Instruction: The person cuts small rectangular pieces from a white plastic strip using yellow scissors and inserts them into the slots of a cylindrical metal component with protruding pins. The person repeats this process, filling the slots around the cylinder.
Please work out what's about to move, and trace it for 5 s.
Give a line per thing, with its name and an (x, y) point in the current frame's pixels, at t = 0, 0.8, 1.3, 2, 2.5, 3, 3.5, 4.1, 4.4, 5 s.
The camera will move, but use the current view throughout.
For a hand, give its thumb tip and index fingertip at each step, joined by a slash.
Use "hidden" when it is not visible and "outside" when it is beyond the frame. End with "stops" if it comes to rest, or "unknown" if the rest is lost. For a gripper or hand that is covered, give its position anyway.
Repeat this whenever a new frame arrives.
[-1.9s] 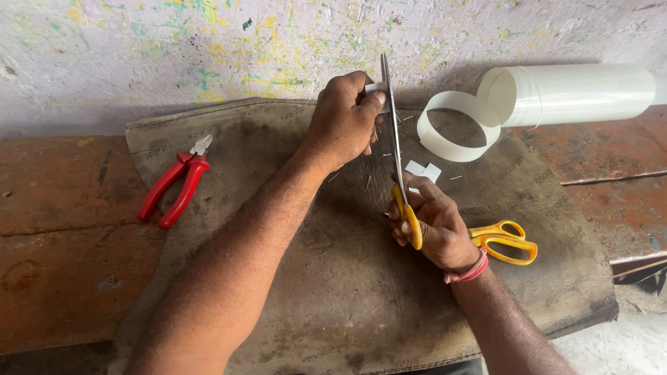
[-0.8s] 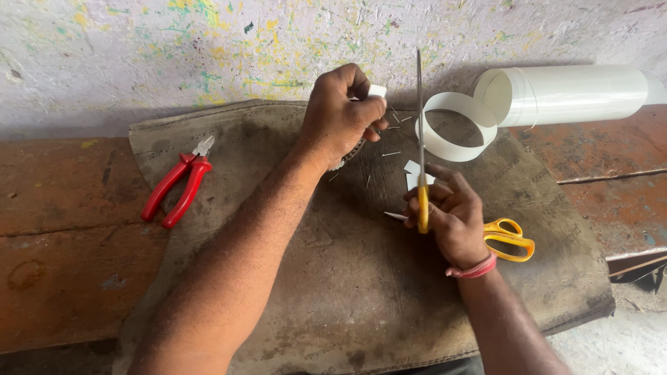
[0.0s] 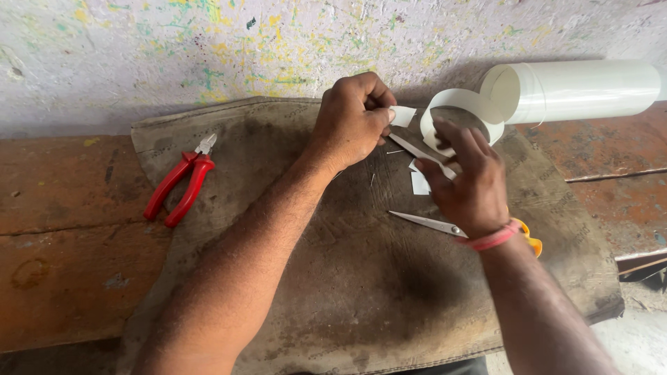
small white plastic piece: (401, 116) (383, 121) (380, 126) (368, 156) stops
left hand: (390, 110)/(388, 109) (367, 111)/(369, 109) (376, 113)/(366, 113) (346, 93)/(339, 112) (352, 96)/(346, 116) (363, 99)/(349, 122) (368, 102)/(355, 128) (372, 102)/(361, 125) (373, 104)/(357, 131) (374, 104)/(355, 133)
right hand: (421, 163)/(435, 123) (380, 127)/(381, 105) (375, 136)/(384, 122) (369, 164)/(373, 153) (366, 158)/(369, 155) (368, 160)/(367, 155) (364, 168)/(365, 158) (375, 170)/(393, 151) (371, 167)/(396, 155) (366, 164)/(370, 155)

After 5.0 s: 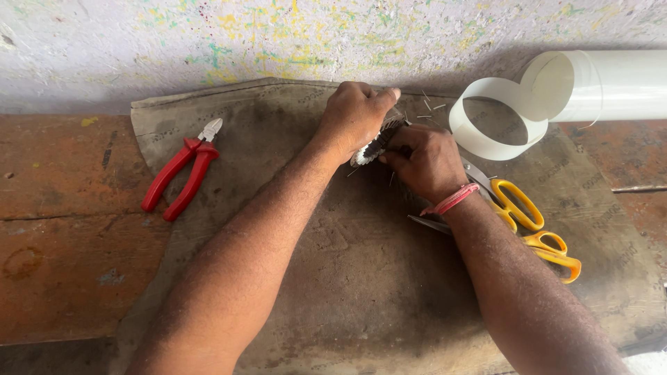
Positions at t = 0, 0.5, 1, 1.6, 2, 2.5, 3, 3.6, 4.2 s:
left hand: (396, 91)/(373, 123) (398, 93)/(372, 123) (398, 93)/(374, 124) (398, 94)/(372, 122) (372, 69)/(349, 108) (349, 127)/(357, 120) (354, 122)/(356, 123) (359, 122)/(363, 126) (356, 116)/(356, 125)
right hand: (384, 158)/(389, 148) (387, 155)/(387, 150) (384, 157)/(395, 144) (380, 154)/(408, 123) (379, 166)/(388, 92) (383, 163)/(395, 91) stops

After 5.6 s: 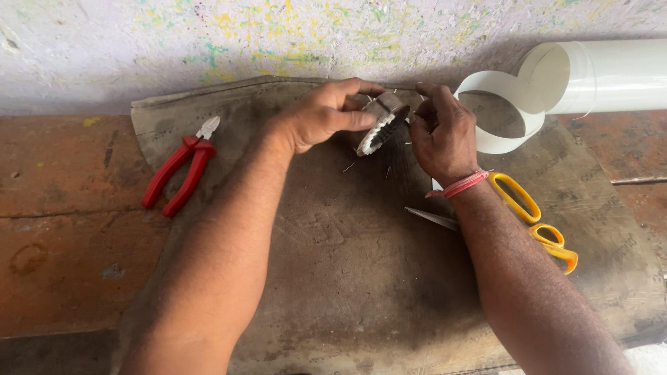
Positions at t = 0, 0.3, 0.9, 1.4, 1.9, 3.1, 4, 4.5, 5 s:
slotted cylindrical metal stator: (378, 123) (382, 117) (360, 126) (361, 128) (361, 127) (370, 122) stops
small white plastic piece: (437, 184) (437, 184) (437, 184) (437, 184) (442, 180) (402, 206) (396, 200) (409, 217) (409, 221)
left hand: (375, 122)/(386, 91) (383, 93)/(380, 80) (380, 94)/(373, 94) (379, 97)/(373, 95) (383, 99)/(371, 97) (385, 103)/(373, 95) (393, 182)/(395, 179) (406, 201)/(400, 197) (399, 204)/(395, 195)
right hand: (422, 116)/(421, 89) (427, 109)/(430, 82) (422, 112)/(430, 89) (454, 133)/(464, 118) (442, 189)/(437, 159) (417, 200)/(414, 191) (432, 215)/(449, 197) (430, 215)/(435, 199) (411, 211)/(410, 199)

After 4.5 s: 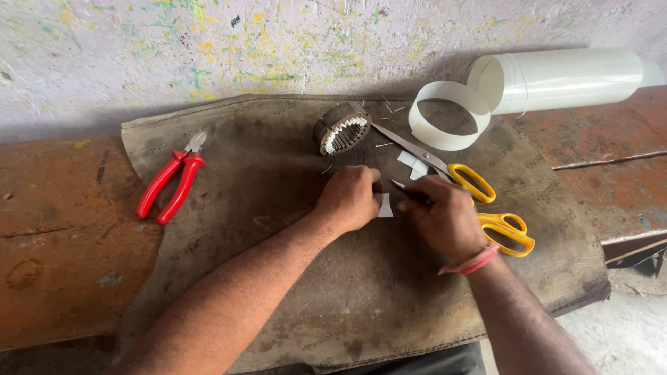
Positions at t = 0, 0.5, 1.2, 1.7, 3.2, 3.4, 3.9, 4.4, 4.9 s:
left hand: (382, 197)/(376, 193) (376, 199)/(371, 192) (368, 199)/(369, 195) (369, 199)/(370, 196) (382, 195)/(369, 187) (371, 193)/(369, 191) (368, 214)/(367, 206) stops
right hand: (402, 205)/(405, 191) (387, 204)/(385, 194) (390, 203)/(382, 198) (388, 207)/(386, 200) (405, 201)/(414, 200) (394, 203)/(408, 200) (397, 197)/(408, 192) (390, 195)/(394, 192) (396, 193)/(403, 193)

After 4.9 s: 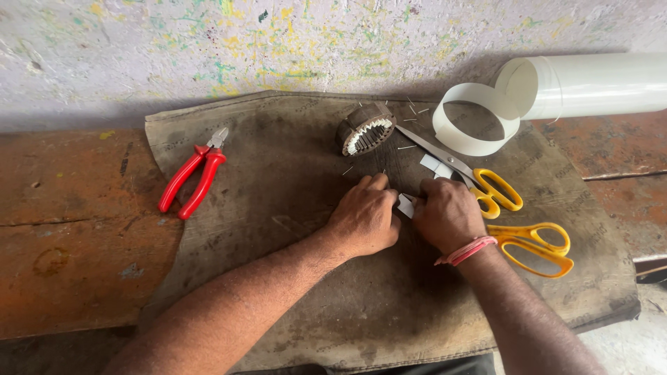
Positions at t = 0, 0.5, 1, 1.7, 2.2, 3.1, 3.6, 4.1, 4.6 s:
small white plastic piece: (405, 205) (405, 190) (404, 192) (406, 195) (406, 190) hidden hidden (364, 143) (363, 142)
left hand: (386, 221)/(384, 211) (404, 228)/(390, 195) (384, 204)/(410, 168) (381, 199)/(400, 179) (391, 187)/(407, 172) (342, 133)/(355, 107) (340, 135)/(356, 113) stops
right hand: (417, 199)/(424, 199) (423, 206)/(411, 190) (420, 210)/(409, 194) (421, 228)/(408, 209) (418, 199)/(417, 189) (374, 161)/(363, 141) (371, 163)/(360, 140) (376, 153)/(365, 135) (373, 152)/(365, 136)

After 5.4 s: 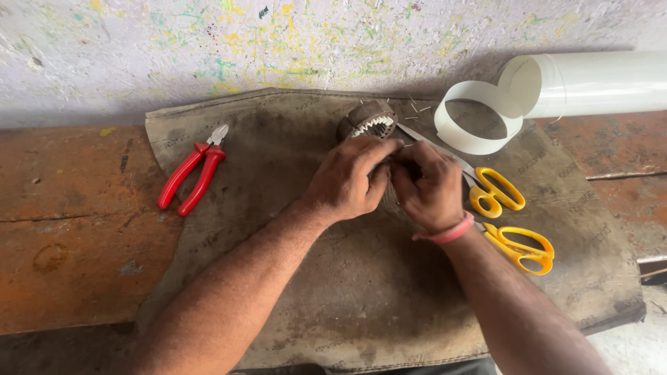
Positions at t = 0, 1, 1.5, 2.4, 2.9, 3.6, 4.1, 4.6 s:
large yellow-handled scissors: (465, 167) (436, 164) (424, 160) (423, 169) (425, 168) (470, 173) (489, 168) (483, 166)
yellow-handled scissors: (476, 224) (476, 224) (476, 224) (476, 224) (476, 224) (476, 224) (476, 224) (487, 212)
small white plastic piece: hidden (401, 96) (397, 80) (392, 81) (388, 84) (412, 108) (412, 188) (407, 196)
left hand: (382, 164)/(393, 144) (400, 90)/(401, 97) (400, 73)/(397, 87) (394, 75)/(394, 85) (392, 75)/(391, 87) (424, 110)/(430, 104) (411, 179)/(416, 177) (404, 186)/(407, 172)
right hand: (399, 166)/(401, 159) (450, 203)/(438, 159) (445, 219)/(425, 174) (434, 222)/(426, 177) (432, 221)/(426, 177) (471, 205)/(473, 173) (502, 194)/(499, 181) (452, 195)/(456, 183)

